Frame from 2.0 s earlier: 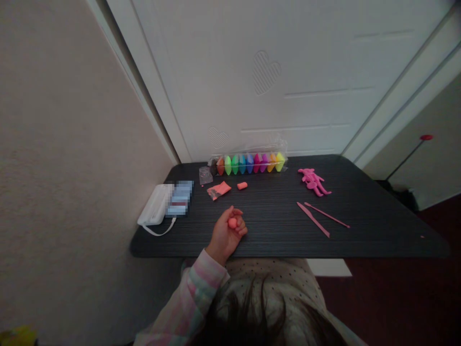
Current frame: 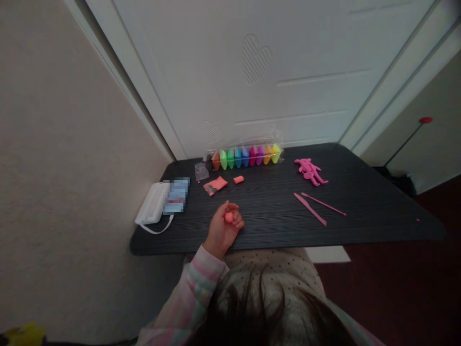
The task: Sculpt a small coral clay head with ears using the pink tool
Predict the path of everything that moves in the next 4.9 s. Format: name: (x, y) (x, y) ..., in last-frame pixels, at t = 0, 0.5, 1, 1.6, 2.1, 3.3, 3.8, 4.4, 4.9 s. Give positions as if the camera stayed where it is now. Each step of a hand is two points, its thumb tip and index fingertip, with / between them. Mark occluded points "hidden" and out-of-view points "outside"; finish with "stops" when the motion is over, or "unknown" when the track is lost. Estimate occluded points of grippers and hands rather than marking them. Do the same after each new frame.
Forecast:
coral clay ball: (229, 217) (229, 218) (228, 218) (229, 217) (242, 218) (248, 215) stops
left hand: (229, 202)/(236, 207) (230, 202)/(236, 207) (230, 202)/(236, 207) (231, 203)/(237, 207) (239, 204)/(240, 196) (248, 212)/(247, 202) stops

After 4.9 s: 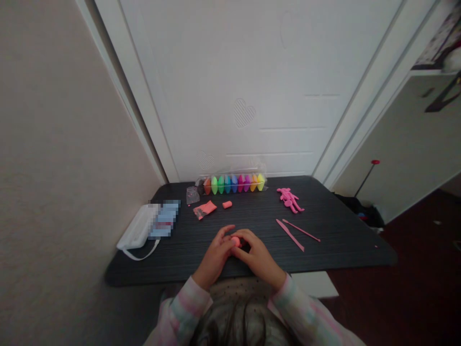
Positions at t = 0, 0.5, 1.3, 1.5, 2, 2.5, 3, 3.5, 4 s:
coral clay ball: (236, 241) (236, 241) (235, 243) (236, 242) (235, 244) (235, 243) (235, 243) (234, 239) (235, 214)
left hand: (236, 239)/(234, 227) (236, 239)/(235, 227) (237, 241)/(235, 227) (238, 243)/(235, 227) (238, 242)/(235, 228) (240, 245)/(236, 228) (239, 243)/(234, 227) (231, 234)/(232, 224) (232, 216)/(235, 205)
right hand: (232, 249)/(230, 240) (233, 248)/(230, 240) (233, 250)/(229, 240) (232, 250)/(229, 240) (232, 250)/(228, 241) (233, 251)/(229, 241) (232, 251)/(229, 242) (232, 246)/(229, 234) (231, 224)/(226, 209)

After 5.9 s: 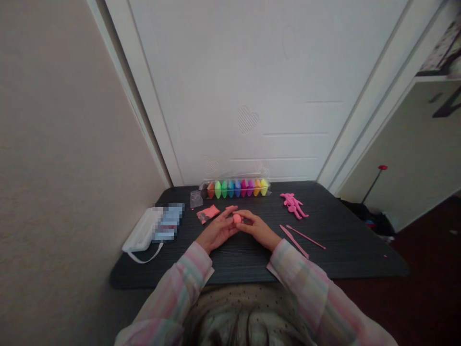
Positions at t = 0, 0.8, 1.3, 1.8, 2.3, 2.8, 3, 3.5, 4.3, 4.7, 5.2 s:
left hand: (233, 218)/(236, 208) (239, 222)/(236, 209) (237, 220)/(237, 209) (235, 216)/(236, 208) (236, 219)/(235, 208) (239, 223)/(237, 209) (239, 223)/(236, 209) (241, 214)/(240, 204) (243, 218)/(245, 209) (242, 218)/(243, 210) (240, 215)/(239, 212)

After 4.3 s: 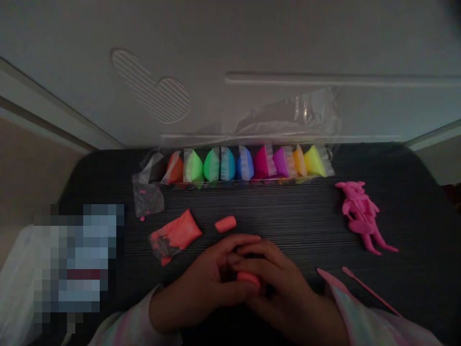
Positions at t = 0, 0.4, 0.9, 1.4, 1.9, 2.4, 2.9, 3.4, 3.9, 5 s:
coral clay ball: (249, 282) (247, 278) (243, 269) (246, 266) (244, 267) (240, 274) (229, 278) (230, 273) (230, 273) (229, 267)
small coral clay cylinder: (225, 224) (225, 224) (225, 224) (225, 224) (225, 224) (225, 224) (227, 225) (233, 235) (229, 234) (238, 227)
left hand: (256, 292)/(260, 243) (253, 288)/(253, 237) (248, 274)/(243, 250) (240, 287)/(247, 259) (241, 284)/(247, 261) (237, 284)/(242, 270) (220, 244)/(228, 223) (224, 248)/(233, 233) (225, 253)/(228, 233) (229, 290)/(233, 265)
right hand: (242, 292)/(229, 269) (244, 289)/(235, 271) (246, 290)/(245, 264) (249, 286)/(251, 267) (249, 289)/(246, 266) (245, 298)/(244, 276) (237, 296)/(227, 282) (252, 268)/(252, 248) (231, 249)/(230, 232) (238, 239)/(235, 227)

